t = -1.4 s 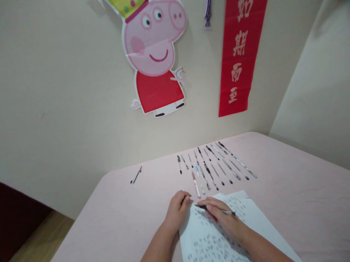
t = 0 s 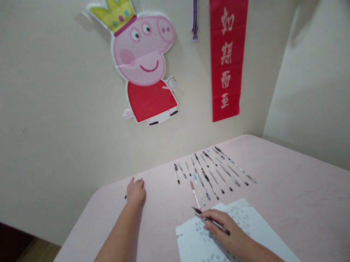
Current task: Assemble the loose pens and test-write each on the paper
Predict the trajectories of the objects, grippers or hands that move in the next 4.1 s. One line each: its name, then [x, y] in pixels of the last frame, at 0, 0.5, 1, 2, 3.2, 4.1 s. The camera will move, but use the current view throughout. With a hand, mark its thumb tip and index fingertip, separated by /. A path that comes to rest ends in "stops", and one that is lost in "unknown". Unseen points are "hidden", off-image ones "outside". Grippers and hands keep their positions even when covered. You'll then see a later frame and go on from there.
clear gel pen with black grip: [211, 221] [211, 221] [213, 217] [210, 215] [209, 211] [210, 212]
pen cap with black clip: [141, 180] [165, 192] [186, 211] [189, 213] hidden hidden
left hand: [143, 185]/[145, 184] [164, 194]/[165, 191] [184, 213]/[188, 207] [189, 214]/[193, 212] stops
right hand: [205, 223]/[199, 218] [206, 225]/[198, 216] [211, 212]/[203, 211] [209, 214]/[207, 217] [208, 208]/[207, 214] [208, 208]/[207, 215]

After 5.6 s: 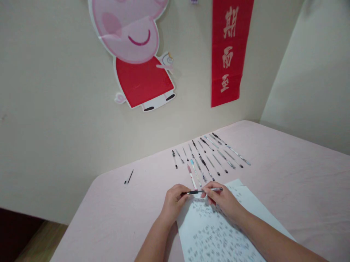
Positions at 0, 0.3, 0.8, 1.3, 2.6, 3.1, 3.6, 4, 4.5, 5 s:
clear gel pen with black grip: [203, 191] [203, 189] [203, 189] [203, 190] [203, 189] [202, 190] [201, 191] [201, 191] [201, 191] [194, 186]
pen cap with black clip: [184, 194] [184, 192] [185, 192] [185, 193] [185, 191] [183, 190] [183, 193] [184, 193] [182, 191] [178, 188]
left hand: [190, 194]/[192, 194] [190, 195]/[190, 193] [190, 195]/[191, 192] [190, 195]/[192, 193] [190, 194]/[192, 191] [189, 192]/[188, 189] [189, 194]/[188, 193] [188, 195]/[189, 193] [188, 195]/[187, 190] [184, 192]/[182, 187]
right hand: [203, 187]/[203, 195] [204, 184]/[204, 193] [204, 185]/[205, 192] [204, 185]/[204, 193] [204, 185]/[204, 192] [202, 190]/[200, 189] [201, 191]/[198, 190] [202, 190]/[199, 189] [200, 191]/[197, 189] [191, 184]/[190, 185]

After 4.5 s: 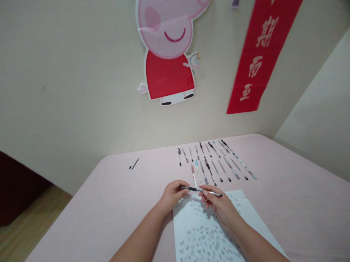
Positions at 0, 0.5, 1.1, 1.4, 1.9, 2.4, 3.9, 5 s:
clear gel pen with black grip: [203, 191] [197, 185] [188, 177] [188, 177] stops
pen cap with black clip: [184, 187] [181, 184] [185, 169] stops
black ink refill: [136, 163] [136, 163] [136, 163] [136, 163] [136, 163] [136, 163] [159, 176] [169, 188]
left hand: [190, 192]/[189, 187] [186, 188]/[185, 183] [177, 181]/[171, 171] [177, 181]/[173, 172] [176, 180]/[174, 175] [177, 181]/[176, 176] [156, 182]/[161, 174] [135, 175]/[139, 173]
right hand: [203, 191]/[200, 188] [196, 182]/[194, 183] [188, 184]/[185, 182] [185, 186]/[186, 184] [172, 205]/[170, 206] [172, 210]/[171, 215] stops

